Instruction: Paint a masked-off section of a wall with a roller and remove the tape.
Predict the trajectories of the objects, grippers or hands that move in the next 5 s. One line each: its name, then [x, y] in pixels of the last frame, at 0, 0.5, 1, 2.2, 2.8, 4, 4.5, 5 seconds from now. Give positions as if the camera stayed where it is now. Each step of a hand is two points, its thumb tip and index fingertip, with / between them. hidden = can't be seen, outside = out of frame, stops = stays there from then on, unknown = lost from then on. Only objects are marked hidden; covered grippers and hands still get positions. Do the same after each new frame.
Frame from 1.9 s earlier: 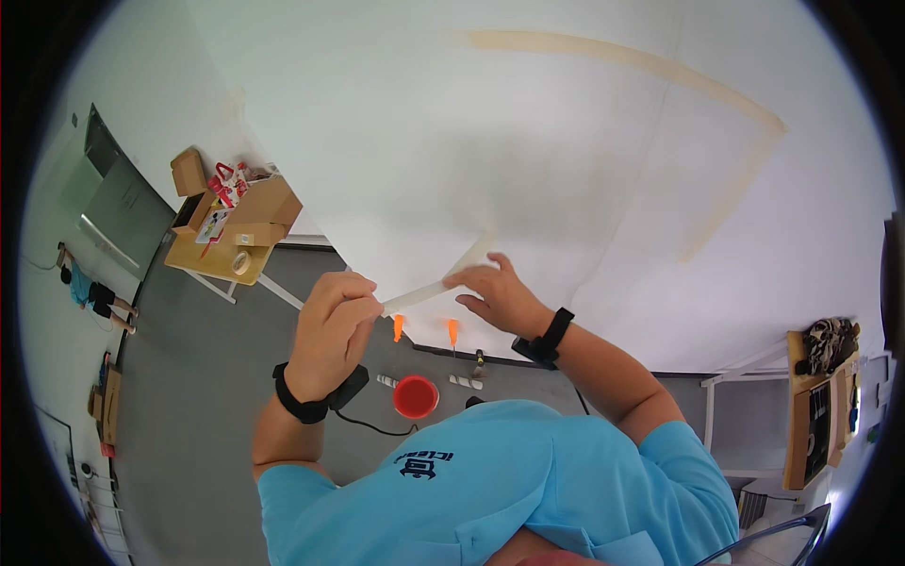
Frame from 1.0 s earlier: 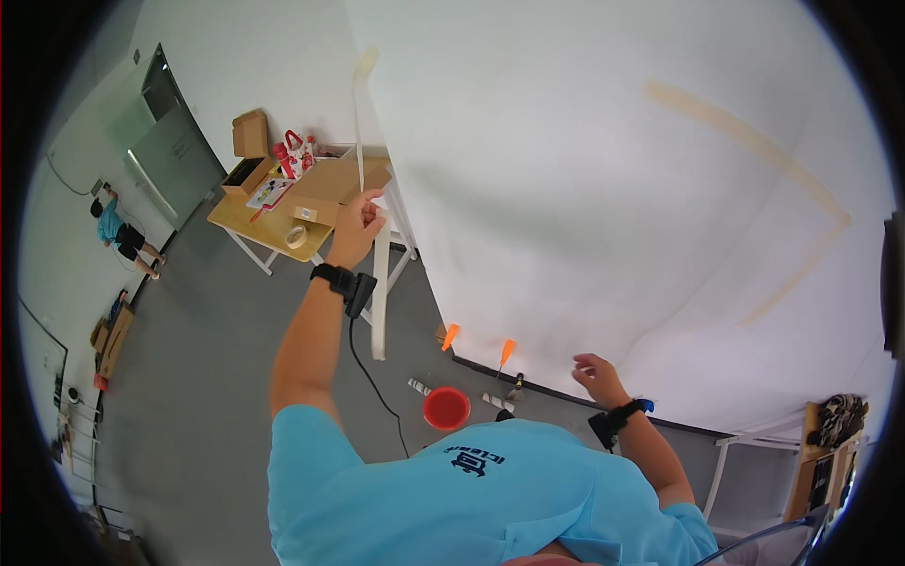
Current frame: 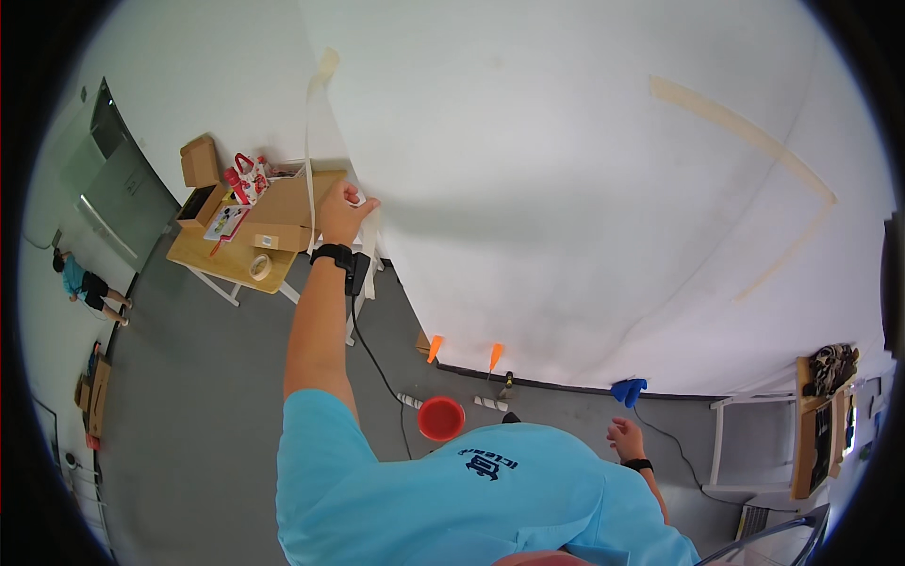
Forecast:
short masking tape strip: [788, 255] [788, 255] [788, 255] [786, 254] [786, 371] [475, 362] [394, 312] [392, 323]
left hand: [374, 203]/[355, 196] [362, 196]/[359, 203] [410, 245]/[399, 240] [779, 219]/[805, 188] [744, 329]/[768, 331] [468, 341]/[467, 336] [400, 291]/[395, 295] [387, 279]/[379, 279]
right hand: [610, 428]/[612, 421] [629, 437]/[632, 432] [790, 416]/[794, 413] [812, 220]/[817, 218] [828, 388]/[833, 382] [486, 337]/[484, 323] [584, 367]/[586, 361] [637, 413]/[639, 408]

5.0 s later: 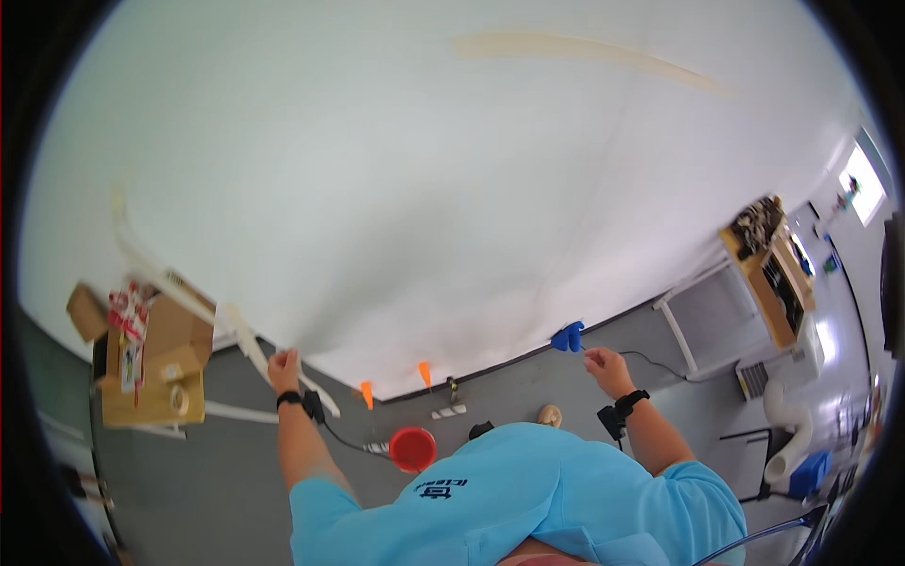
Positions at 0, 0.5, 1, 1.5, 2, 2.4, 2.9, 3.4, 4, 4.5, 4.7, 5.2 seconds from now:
short masking tape strip: [317, 392] [311, 383] [312, 367] stops
long masking tape strip: [601, 51] [601, 51] [601, 51] [601, 51] [601, 51] [601, 51] [601, 51] [614, 60] [632, 159] [664, 191] [650, 244] [554, 320]
left hand: [292, 350]/[286, 353] [280, 346]/[287, 353] [296, 391]/[284, 393] [170, 396]/[125, 351] [401, 73]/[388, 44] [392, 64]/[375, 48] [383, 72]/[366, 68] [418, 76]/[407, 76] [615, 314]/[616, 310] [632, 357]/[644, 356] [605, 381]/[612, 383] [464, 414]/[458, 415]
right hand: [588, 362]/[589, 356] [693, 444]/[694, 443] [801, 223]/[807, 218] [697, 97]/[705, 76] [703, 97]/[707, 82] [702, 100]/[705, 84] [694, 97]/[704, 82] [707, 116]/[712, 105] [681, 118]/[653, 99] [704, 119]/[696, 110] [718, 136]/[707, 136] [643, 228]/[631, 225]

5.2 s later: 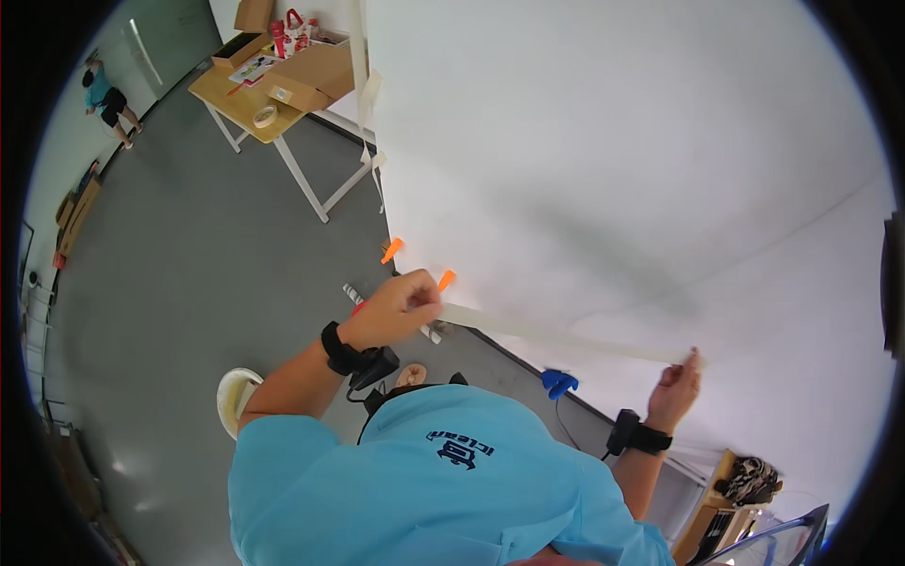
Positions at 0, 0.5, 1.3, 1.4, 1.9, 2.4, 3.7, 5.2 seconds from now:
long masking tape strip: [568, 341] [455, 331] [460, 366] [471, 370] [501, 379] [443, 349] [387, 225] [386, 228]
left hand: [438, 314]/[433, 310] [354, 295]/[351, 295] [367, 335]/[365, 336] [376, 334]/[374, 333] [410, 340]/[404, 316] [444, 340]/[446, 332] [384, 224]/[381, 223] [378, 201]/[380, 206]
right hand: [695, 358]/[690, 346] [550, 360]/[550, 359] [541, 392]/[542, 388] [554, 396]/[556, 393] [540, 386]/[541, 380] [463, 343]/[461, 339] [470, 415]/[472, 413] [565, 429]/[566, 428]

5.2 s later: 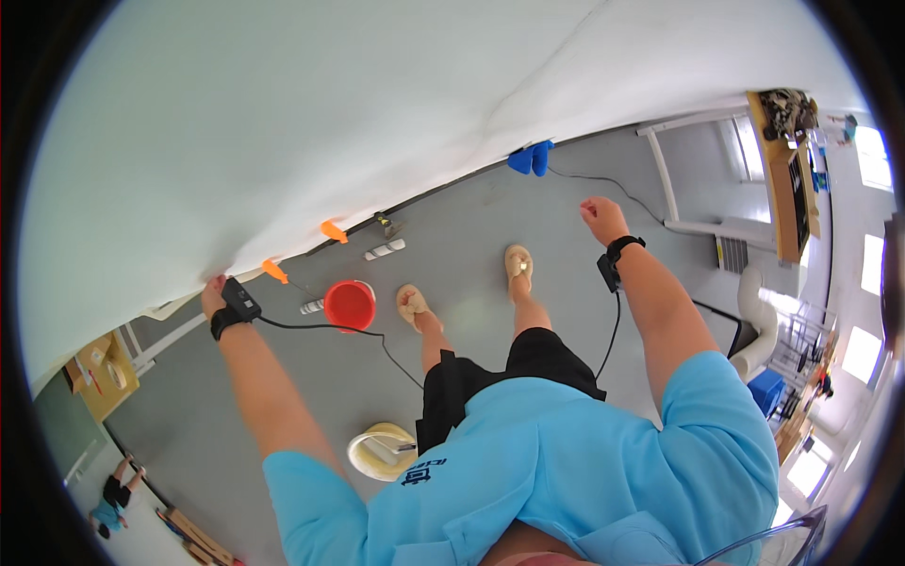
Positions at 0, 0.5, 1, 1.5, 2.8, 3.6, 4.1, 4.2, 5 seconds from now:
long masking tape strip: [243, 276] hidden hidden hidden [233, 393] [233, 393] [233, 393] [233, 393] hidden
blue cloth: [530, 158] [530, 158] [563, 189] [663, 300] [605, 17] [473, 266] [487, 284] [491, 301] [185, 151]
left hand: [212, 275]/[217, 274] [356, 355]/[331, 348] [426, 378]/[411, 359] [356, 358]/[348, 338] [309, 365]/[295, 346] [416, 284]/[386, 255] [457, 306]/[445, 293] [453, 321]/[440, 306] [108, 141]/[81, 156]
right hand: [583, 211]/[582, 207] [539, 179]/[537, 166] [565, 184]/[576, 185] [653, 293]/[660, 300] outside [470, 246]/[442, 220] [522, 246]/[488, 255] [507, 236]/[468, 232] [547, 189]/[532, 170]

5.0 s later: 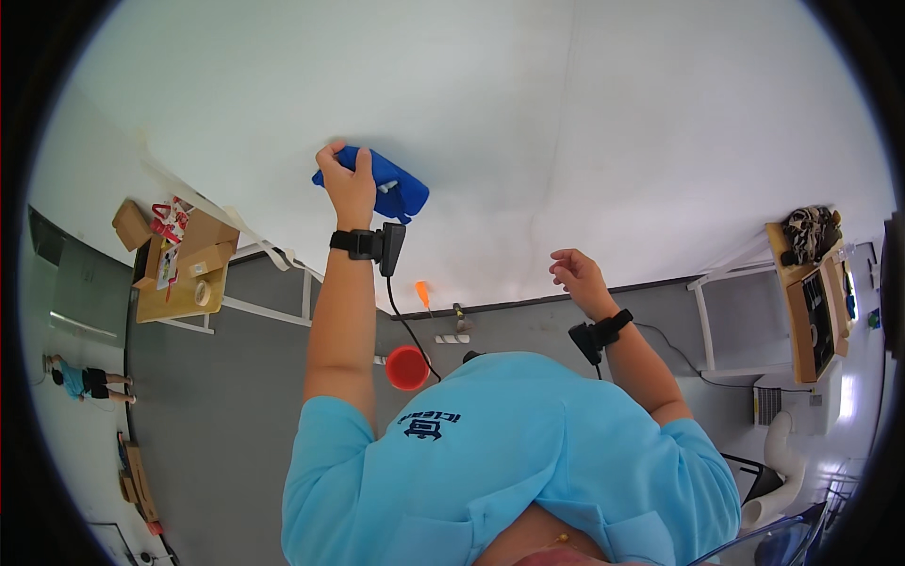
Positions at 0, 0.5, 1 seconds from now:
blue cloth: [379, 183] [478, 163] [596, 162]
left hand: [363, 150]/[342, 145] [510, 155]/[488, 134] [610, 163]/[601, 140]
right hand: [557, 270]/[552, 259] [599, 268]/[595, 256] [604, 212]/[617, 183]

